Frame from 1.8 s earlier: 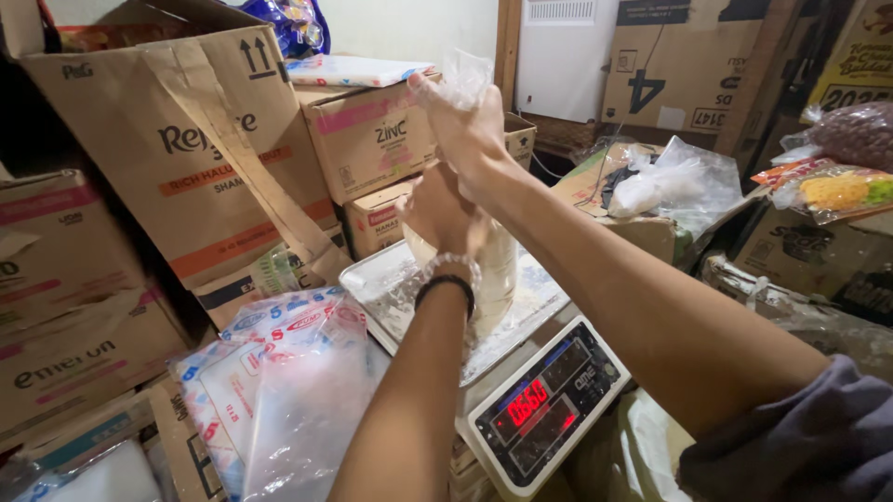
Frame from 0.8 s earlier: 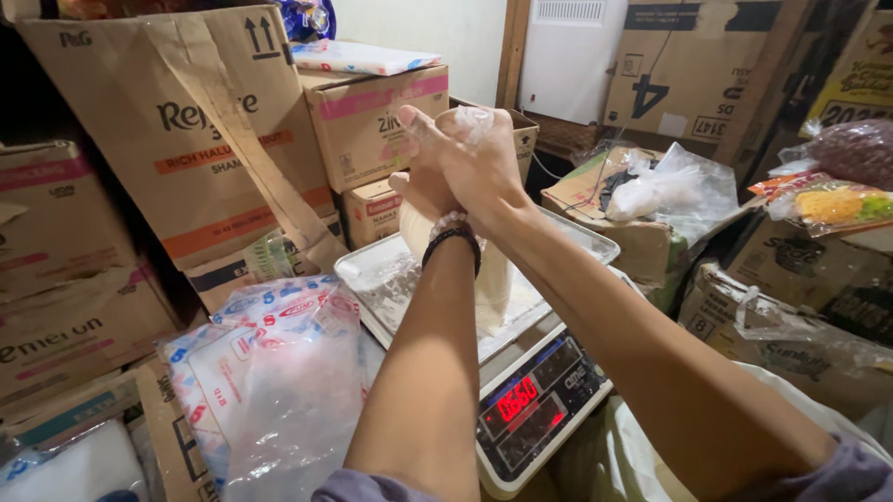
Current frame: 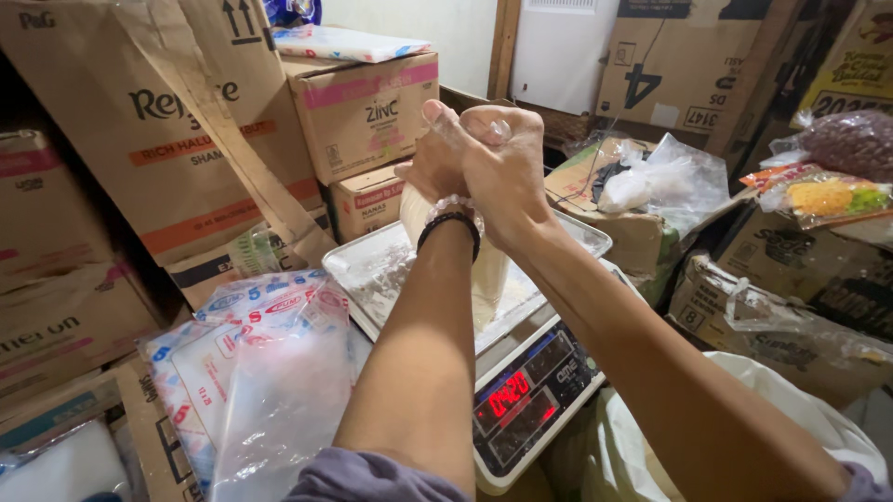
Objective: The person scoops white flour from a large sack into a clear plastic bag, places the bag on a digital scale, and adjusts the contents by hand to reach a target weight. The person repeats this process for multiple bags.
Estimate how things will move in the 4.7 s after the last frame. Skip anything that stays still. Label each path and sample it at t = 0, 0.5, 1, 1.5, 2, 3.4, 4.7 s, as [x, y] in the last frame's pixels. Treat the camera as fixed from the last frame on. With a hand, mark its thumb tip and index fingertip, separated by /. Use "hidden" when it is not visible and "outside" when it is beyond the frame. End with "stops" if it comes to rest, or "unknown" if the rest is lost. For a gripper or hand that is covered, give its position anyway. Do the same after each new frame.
clear plastic bag of flour: [472, 251] [477, 260] [473, 252] [472, 242] [463, 235] [468, 235] [458, 221]
left hand: [475, 128]/[463, 137] [428, 124]/[450, 102] [467, 131]/[452, 127] [474, 139]/[470, 138] [444, 117]/[462, 162] [441, 166]/[457, 160] [458, 144]/[448, 151]
right hand: [432, 107]/[480, 160] [388, 153]/[450, 155] [458, 164]/[419, 125] [469, 142]/[490, 153] [489, 125]/[496, 135] [467, 129]/[470, 124] [467, 145]/[466, 161]

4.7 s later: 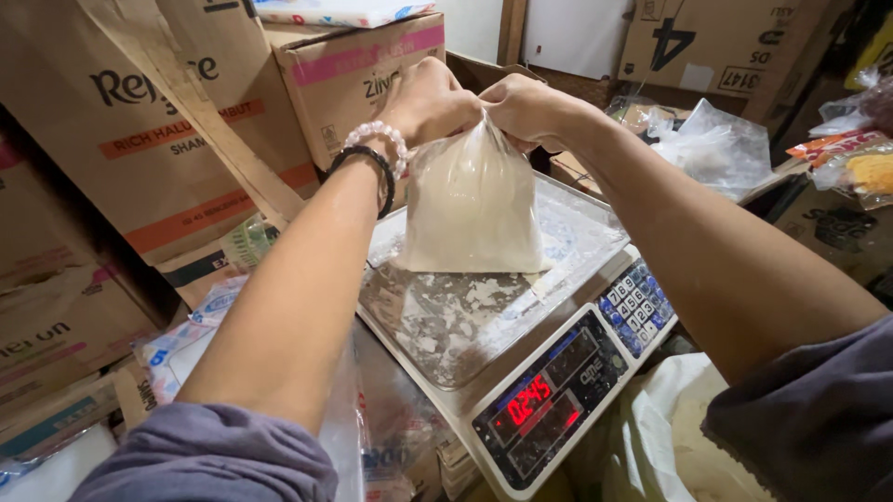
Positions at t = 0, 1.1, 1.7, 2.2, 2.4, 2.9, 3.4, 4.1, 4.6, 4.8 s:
clear plastic bag of flour: [472, 202] [464, 216] [457, 225] [466, 221] [472, 209] [466, 216] [462, 217] [458, 222] [459, 214] [461, 214]
left hand: [472, 112]/[460, 121] [464, 113]/[458, 117] [473, 113]/[464, 130] [473, 117]/[475, 134] [474, 127]/[467, 133] [455, 158]/[453, 135] [448, 145]/[449, 130] [454, 123]/[442, 126] [438, 112]/[446, 117] [439, 115]/[455, 117]
right hand: [482, 113]/[481, 132] [479, 97]/[462, 122] [478, 113]/[456, 147] [466, 125]/[459, 155] [489, 94]/[482, 77] [467, 144]/[460, 102] [451, 138]/[464, 85] [460, 117]/[471, 117] [463, 111]/[473, 107] [462, 109]/[475, 99]

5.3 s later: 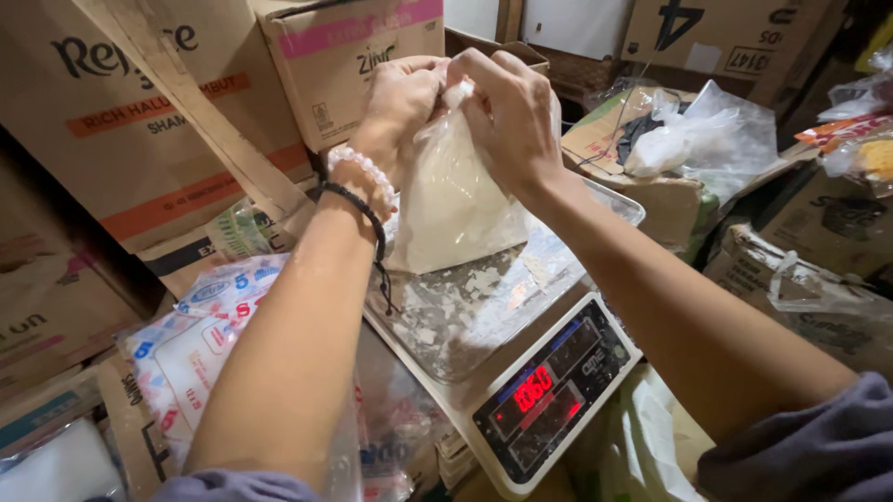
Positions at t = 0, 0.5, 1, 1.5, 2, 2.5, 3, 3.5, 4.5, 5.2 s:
clear plastic bag of flour: [458, 192] [464, 190] [462, 192] [478, 196] [486, 189] [494, 184] [495, 185] [492, 181] [473, 192] [475, 195]
left hand: [449, 67]/[461, 77] [457, 41]/[467, 62] [458, 46]/[464, 62] [466, 77]/[481, 69] [483, 70]/[484, 90] [487, 82]/[471, 75] [488, 89]/[474, 77] [469, 82]/[474, 94] [404, 133]/[421, 127] [408, 151]/[429, 144]
right hand: [467, 94]/[458, 76] [460, 85]/[479, 85] [458, 72]/[466, 74] [479, 72]/[486, 69] [490, 54]/[481, 62] [485, 41]/[488, 57] [485, 28]/[485, 51] [477, 23]/[489, 45] [463, 108]/[465, 116] [499, 77]/[484, 103]

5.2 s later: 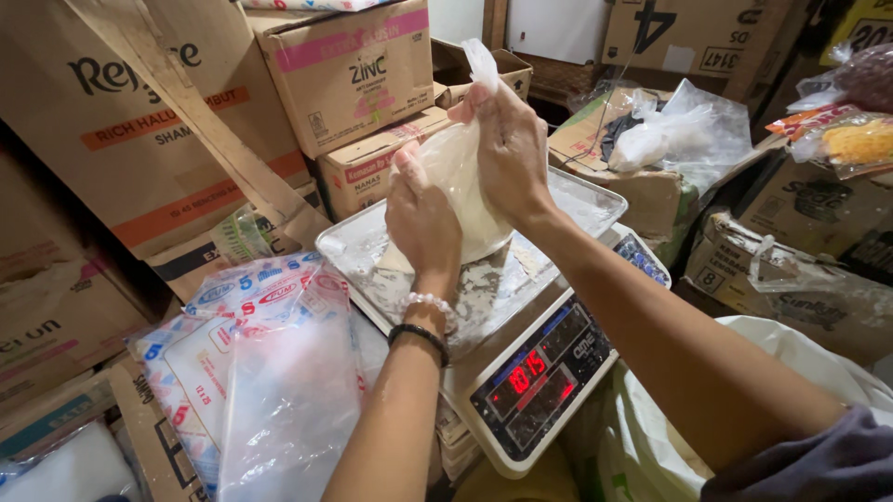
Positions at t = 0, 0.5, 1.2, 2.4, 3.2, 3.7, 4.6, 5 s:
clear plastic bag of flour: [463, 192] [481, 183] [594, 188] outside outside outside hidden hidden
left hand: [400, 154]/[419, 148] [423, 141]/[440, 127] [521, 132]/[547, 113] [851, 246]/[870, 232] outside outside outside [753, 256]/[781, 253]
right hand: [479, 82]/[468, 107] [507, 50]/[491, 91] [659, 17]/[623, 77] outside outside outside outside outside/[881, 241]

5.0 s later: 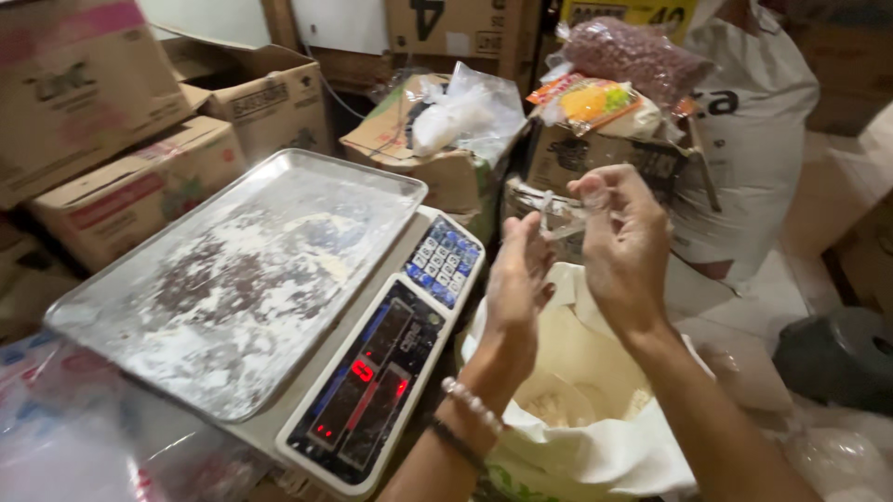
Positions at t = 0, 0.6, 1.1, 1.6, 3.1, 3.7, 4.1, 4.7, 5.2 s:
printed pack of plastic bags: [70, 418] [70, 418] [70, 418] [70, 418] [70, 418] [70, 418] [70, 418] [70, 418] outside
left hand: [508, 223]/[537, 213] [264, 297]/[311, 257] outside outside outside outside outside outside outside
right hand: [587, 177]/[580, 190] [311, 263]/[317, 255] outside outside outside outside outside outside outside

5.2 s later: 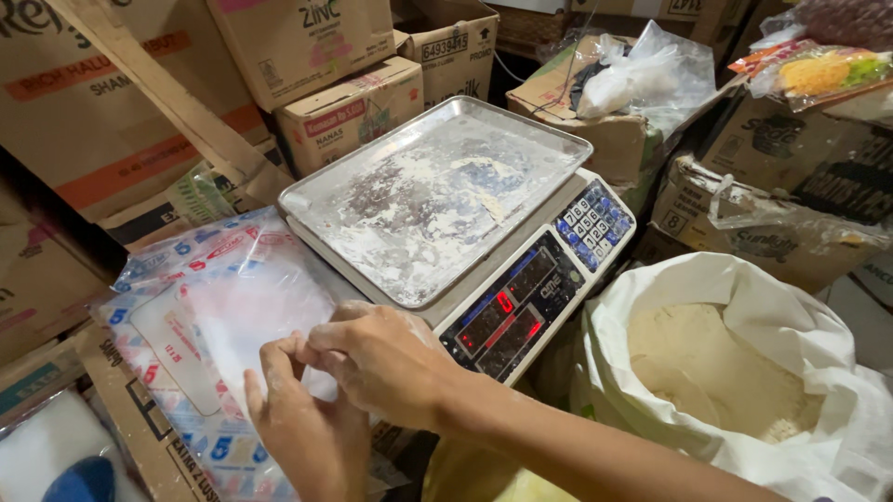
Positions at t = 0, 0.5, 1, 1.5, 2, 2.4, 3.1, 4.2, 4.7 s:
empty clear plastic bag: [272, 342] [261, 343] [254, 333] [258, 335] [323, 336] [489, 268] [568, 266] [687, 302] [615, 337]
printed pack of plastic bags: [223, 335] [219, 336] [219, 326] [215, 322] [227, 320] [241, 326] [312, 312] stops
left hand: [346, 352]/[309, 347] [328, 364]/[294, 357] [321, 363]/[297, 348] [308, 363]/[269, 342] [313, 373]/[257, 334] [307, 369]/[267, 332] [542, 351]/[491, 261] [621, 300]/[614, 308] [545, 268]/[547, 316]
right hand: [327, 358]/[318, 360] [307, 340]/[306, 340] [316, 364]/[298, 366] [314, 358]/[297, 351] [391, 282]/[367, 301] [656, 134]/[629, 155] [726, 129]/[691, 154] [746, 163]/[731, 202] [694, 298]/[691, 276]

